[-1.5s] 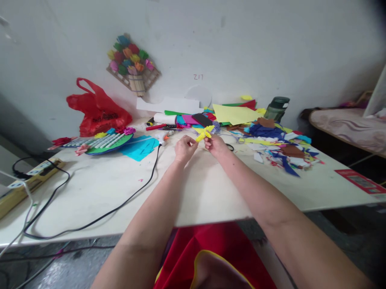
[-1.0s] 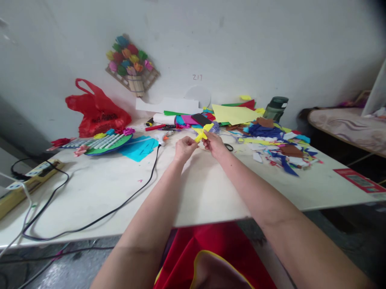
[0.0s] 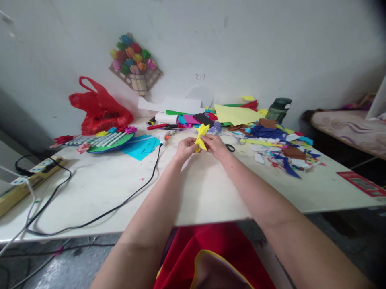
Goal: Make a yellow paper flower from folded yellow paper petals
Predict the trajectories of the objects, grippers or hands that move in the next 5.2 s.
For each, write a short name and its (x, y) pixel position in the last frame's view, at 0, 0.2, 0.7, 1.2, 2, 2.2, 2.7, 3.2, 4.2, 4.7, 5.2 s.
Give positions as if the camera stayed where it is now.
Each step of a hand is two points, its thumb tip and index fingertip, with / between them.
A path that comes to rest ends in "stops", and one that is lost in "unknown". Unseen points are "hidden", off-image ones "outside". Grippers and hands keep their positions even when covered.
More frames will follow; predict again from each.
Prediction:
yellow paper flower: (201, 136) (201, 137) (198, 137) (197, 138) (199, 136) (200, 136) (199, 138) (197, 141) (198, 140) (196, 141) (195, 144)
left hand: (198, 147)/(200, 144) (198, 147)/(199, 143) (201, 138)/(194, 144) (201, 142)/(197, 145) (197, 143)/(195, 147) (198, 143)/(194, 147) (195, 144)/(194, 147) (194, 146)/(193, 145) stops
right hand: (200, 136)/(202, 141) (199, 136)/(202, 142) (196, 138)/(199, 143) (197, 139)/(201, 144) (196, 141)/(199, 142) (196, 139)/(201, 143) (196, 142)/(198, 140) (199, 145)/(198, 142) (199, 147)/(199, 148) (199, 147)/(199, 149) (200, 145)/(198, 144)

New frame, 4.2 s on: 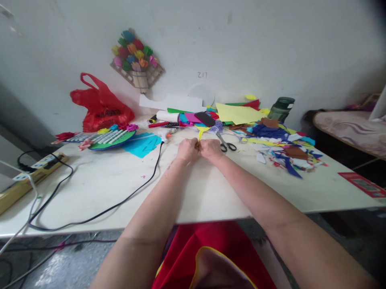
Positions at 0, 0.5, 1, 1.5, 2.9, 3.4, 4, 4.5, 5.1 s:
yellow paper flower: (200, 138) (198, 140) (197, 142) (197, 145) (199, 141) (197, 143) stops
right hand: (200, 145)/(201, 147) (200, 146)/(201, 148) (202, 143)/(199, 142) (202, 146)/(198, 143) (198, 138)/(201, 143) (197, 142)/(198, 144) (200, 137)/(198, 142) (204, 133)/(203, 136) (202, 138)/(198, 138)

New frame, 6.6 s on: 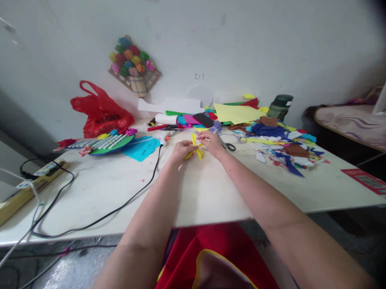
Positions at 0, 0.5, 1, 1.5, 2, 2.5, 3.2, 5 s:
right hand: (200, 140)/(197, 140) (198, 140)/(197, 141) (199, 140)/(199, 142) (200, 140)/(200, 143) (199, 141)/(200, 143) (200, 141)/(200, 142) (199, 142)/(200, 144) (196, 147)/(199, 146)

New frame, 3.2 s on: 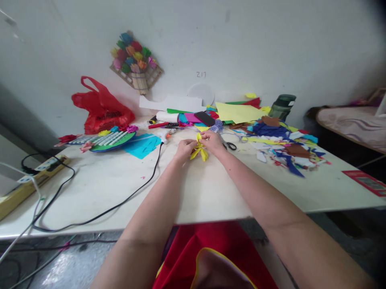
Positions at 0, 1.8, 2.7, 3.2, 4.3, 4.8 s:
right hand: (200, 140)/(201, 142) (197, 145)/(200, 145) (198, 146)/(195, 148) (198, 147)/(200, 149) (201, 138)/(200, 140) (201, 138)/(202, 142)

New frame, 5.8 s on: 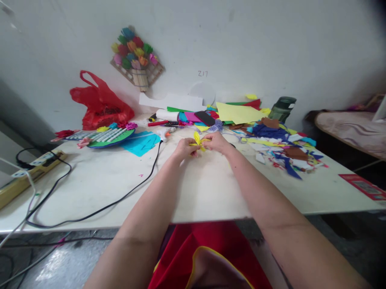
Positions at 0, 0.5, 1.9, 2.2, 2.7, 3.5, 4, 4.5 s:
yellow paper flower: (198, 143) (195, 142) (190, 148) (190, 147) (190, 148) (195, 140) stops
left hand: (201, 147)/(199, 148) (199, 144)/(197, 145) (191, 146)/(189, 147) (189, 146)/(186, 148) (191, 143)/(189, 145) (196, 142)/(196, 140) (196, 145)/(195, 143) (195, 145)/(194, 143)
right hand: (202, 144)/(201, 144) (200, 141)/(197, 143) (194, 147)/(195, 151) (195, 148)/(194, 152) (194, 146)/(192, 147) (197, 140)/(197, 145) (196, 141)/(198, 145) (197, 138)/(198, 141)

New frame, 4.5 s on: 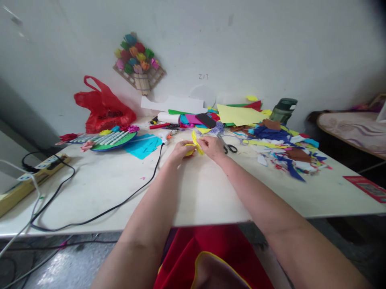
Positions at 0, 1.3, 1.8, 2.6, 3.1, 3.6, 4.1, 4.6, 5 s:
left hand: (197, 148)/(195, 145) (200, 149)/(200, 149) stops

